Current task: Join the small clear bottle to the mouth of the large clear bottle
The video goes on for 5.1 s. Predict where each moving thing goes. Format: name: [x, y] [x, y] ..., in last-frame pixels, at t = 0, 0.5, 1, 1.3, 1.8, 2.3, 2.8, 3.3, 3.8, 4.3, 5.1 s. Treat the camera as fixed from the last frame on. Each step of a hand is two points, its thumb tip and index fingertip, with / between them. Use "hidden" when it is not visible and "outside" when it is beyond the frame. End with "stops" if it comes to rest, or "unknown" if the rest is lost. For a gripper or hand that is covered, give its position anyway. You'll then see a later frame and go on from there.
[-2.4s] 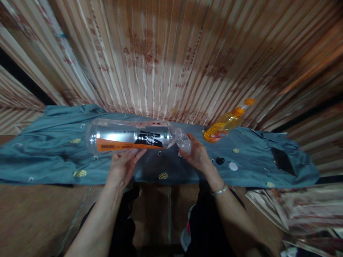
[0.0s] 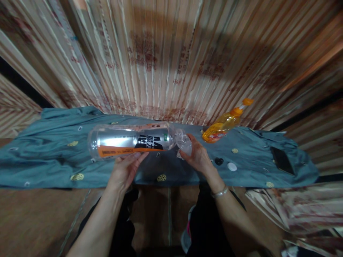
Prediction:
large clear bottle with silver and orange label: [131, 141] [131, 141] [132, 141] [134, 141] [135, 141] [135, 140] [138, 138] stops
left hand: [141, 151]/[133, 151] [142, 152]/[133, 149] [144, 153]/[134, 154] [145, 152]/[135, 153] [147, 152]/[137, 153] [148, 151]/[138, 150] [150, 151]/[139, 150] [149, 148]/[139, 150] [147, 150]/[138, 148] [148, 149]/[138, 147] [151, 148]/[140, 147]

